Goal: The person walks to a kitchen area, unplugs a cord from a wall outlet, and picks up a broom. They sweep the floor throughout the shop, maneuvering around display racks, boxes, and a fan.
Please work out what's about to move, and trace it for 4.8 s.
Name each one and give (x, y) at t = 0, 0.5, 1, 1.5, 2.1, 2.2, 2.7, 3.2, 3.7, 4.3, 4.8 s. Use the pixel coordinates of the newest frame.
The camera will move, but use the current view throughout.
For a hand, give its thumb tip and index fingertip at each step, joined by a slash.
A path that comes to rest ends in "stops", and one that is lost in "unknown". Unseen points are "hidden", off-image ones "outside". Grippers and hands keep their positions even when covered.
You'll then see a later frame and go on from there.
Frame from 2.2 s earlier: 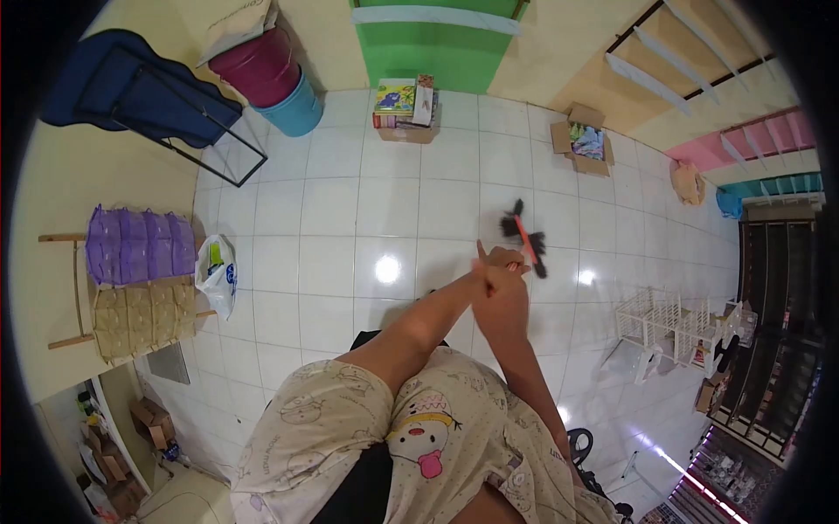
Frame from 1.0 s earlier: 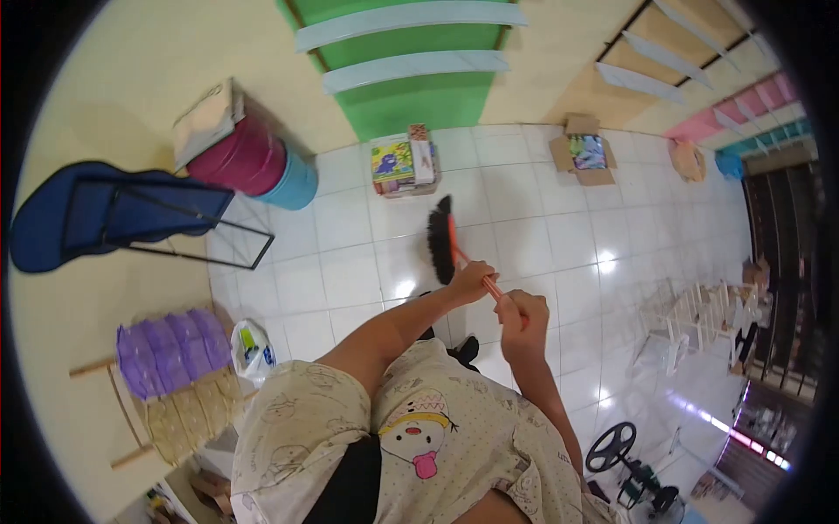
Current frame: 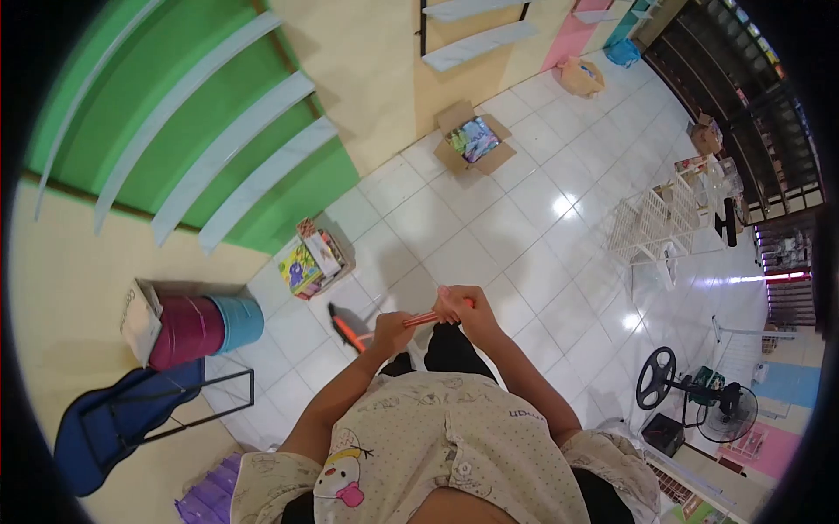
orange broom with black bristles: (370, 335) (452, 201) (570, 155) (534, 159) (588, 150) (614, 118) (632, 206) (644, 174) (684, 172) (664, 123) (677, 85)
left hand: (417, 320)/(410, 326) (483, 237)/(474, 237) (579, 199)/(570, 198) (564, 219)/(552, 218) (562, 179)/(578, 162) (574, 187)/(588, 171) (611, 248)/(611, 248) (622, 200)/(625, 198) (684, 227)/(676, 226) (657, 159)/(650, 155) (685, 122)/(683, 119)
right hand: (441, 289)/(453, 316) (566, 225)/(553, 249) (616, 181)/(608, 201) (627, 146)/(618, 164) (575, 134)/(581, 148) (598, 120)/(599, 136) (656, 185)/(649, 196) (666, 205)/(657, 203) (742, 182)/(731, 182) (690, 132)/(683, 134) (728, 104)/(720, 108)

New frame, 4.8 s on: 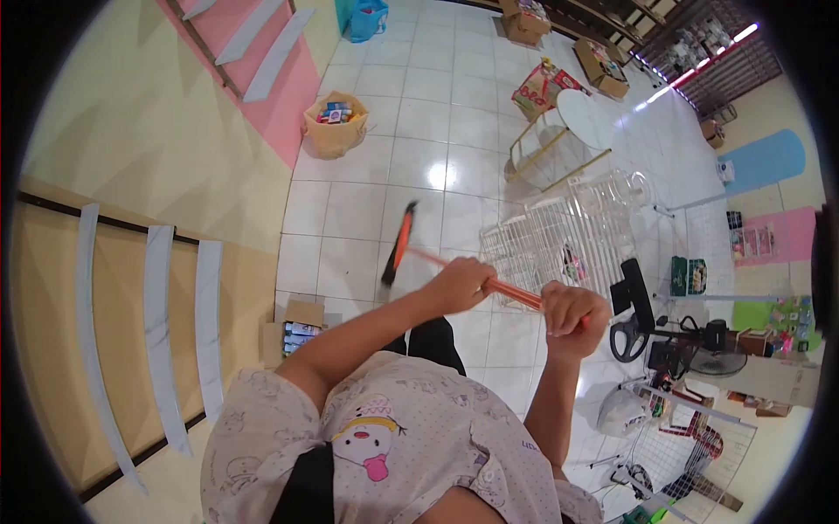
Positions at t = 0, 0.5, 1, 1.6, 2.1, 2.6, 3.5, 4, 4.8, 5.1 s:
orange broom with black bristles: (430, 258) (382, 241) (450, 118) (356, 180) (392, 49) (368, 26) (438, 13) (464, 7) outside outside
left hand: (492, 290)/(486, 283) (434, 229)/(430, 229) (472, 154)/(462, 155) (401, 179)/(394, 190) (431, 81)/(422, 85) (424, 49)/(417, 52) (473, 40)/(467, 42) (500, 34)/(496, 33) outside (423, 8)/(416, 14)
right hand: (604, 311)/(572, 329) (460, 151)/(471, 179) (457, 151)/(479, 157) (425, 108)/(439, 129) (395, 30)/(408, 43) outside outside outside outside outside

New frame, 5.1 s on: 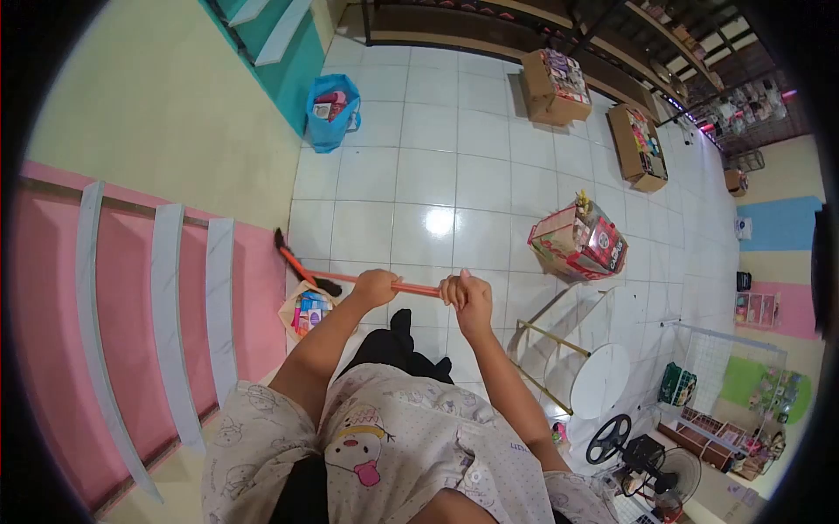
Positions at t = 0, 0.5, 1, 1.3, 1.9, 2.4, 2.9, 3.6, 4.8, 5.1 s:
orange broom with black bristles: (342, 278) (444, 207) (351, 208) (385, 164) (562, 80) (401, 63) (469, 31) outside outside outside
left hand: (406, 278)/(395, 285) (477, 235)/(463, 241) (405, 226)/(392, 234) (424, 195)/(414, 199) (572, 136)/(561, 133) (439, 103)/(428, 107) (506, 75)/(496, 77) (506, 14)/(497, 14) outside outside
right hand: (470, 269)/(468, 303) (459, 238)/(466, 261) (469, 188)/(467, 221) (477, 149)/(481, 174) (599, 75)/(603, 101) (488, 39)/(486, 58) (534, 10)/(532, 22) outside outside outside

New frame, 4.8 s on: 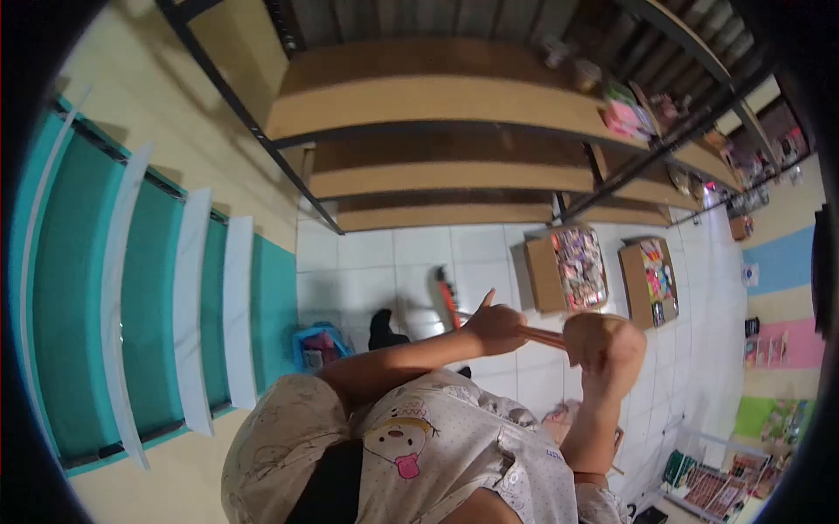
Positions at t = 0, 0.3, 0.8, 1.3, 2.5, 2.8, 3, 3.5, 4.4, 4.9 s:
orange broom with black bristles: (463, 316) (284, 242) (299, 215) (441, 228) (661, 407) (659, 384) (672, 379) (720, 351) (718, 348) (733, 363)
left hand: (523, 339)/(509, 338) (351, 250)/(350, 249) (347, 239)/(342, 240) (461, 265)/(457, 272) (618, 440)/(618, 432) (622, 415)/(617, 406) (639, 397)/(635, 390) (690, 381)/(692, 377) (697, 373)/(697, 372) (712, 383)/(710, 378)
right hand: (624, 329)/(594, 367) (363, 173)/(363, 213) (333, 171)/(320, 203) (495, 226)/(469, 252) (693, 462)/(672, 468) (678, 418)/(667, 425) (684, 387)/(679, 399) (748, 380)/(740, 385) (740, 374)/(737, 375) (745, 380)/(742, 388)

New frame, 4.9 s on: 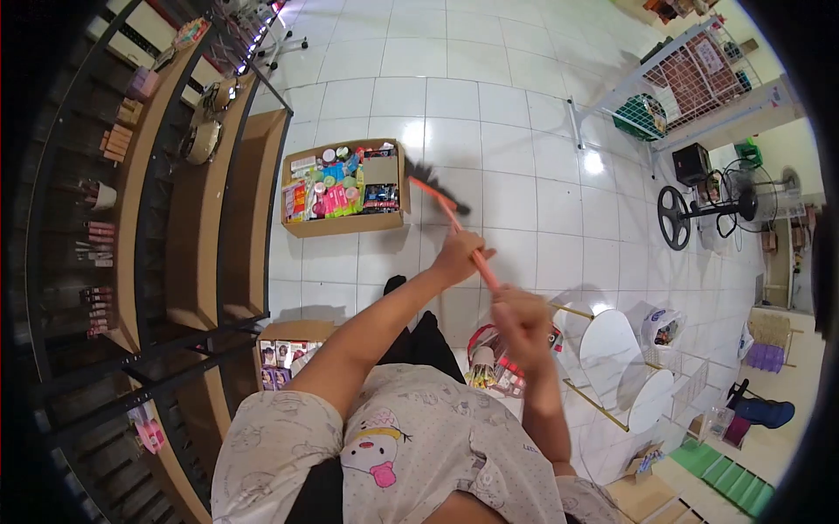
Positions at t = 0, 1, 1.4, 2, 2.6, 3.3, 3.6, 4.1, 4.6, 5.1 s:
orange broom with black bristles: (454, 220) (498, 91) (562, 186) (534, 137) (673, 292) (624, 193) (690, 239) (641, 164) (709, 212) (711, 247)
left hand: (490, 254)/(475, 256) (528, 146)/(518, 144) (544, 238)/(527, 231) (534, 194)/(524, 187) (632, 324)/(629, 322) (615, 250)/(608, 243) (670, 296)/(667, 292) (624, 204)/(616, 199) (699, 278)/(691, 275) (684, 277)/(683, 275)
right hand: (493, 308)/(510, 327) (551, 113)/(538, 126) (544, 151)/(549, 175) (581, 214)/(571, 224) (710, 293)/(699, 310) (676, 285)/(669, 286) (749, 287)/(740, 293) (680, 207)/(676, 215) (772, 283)/(765, 280) (742, 273)/(736, 279)

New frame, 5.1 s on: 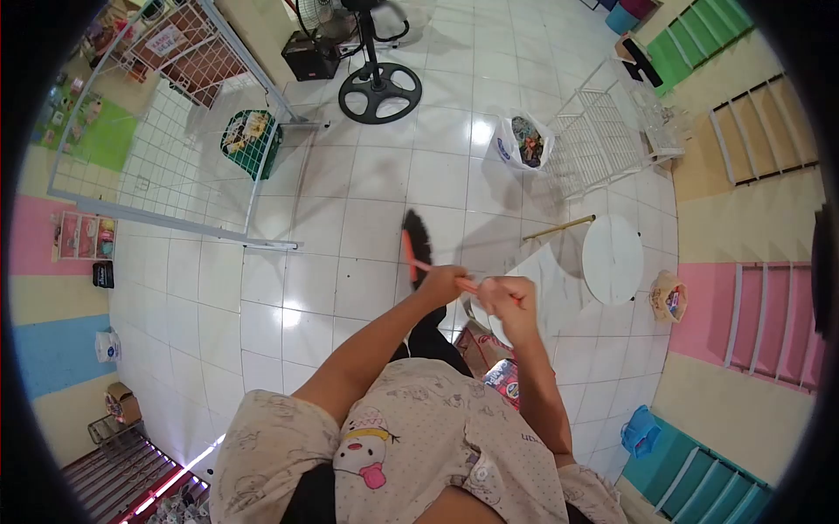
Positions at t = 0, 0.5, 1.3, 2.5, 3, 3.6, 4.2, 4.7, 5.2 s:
orange broom with black bristles: (422, 266) (324, 276) (273, 152) (281, 362) (235, 389) (177, 403) (217, 442) (172, 427) (155, 454)
left hand: (465, 283)/(461, 282) (387, 262)/(379, 265) (333, 153)/(331, 156) (271, 319)/(283, 322) (229, 351)/(234, 353) (183, 364)/(189, 365) (216, 403)/(223, 402) (169, 387)/(175, 388) (158, 419)/(164, 422)
right hand: (487, 279)/(495, 311) (435, 205)/(429, 228) (294, 79)/(306, 96) (176, 305)/(188, 303) (160, 364)/(167, 356) (151, 391)/(149, 384) (150, 426)/(154, 415) (126, 416)/(127, 408) (114, 436)/(117, 428)

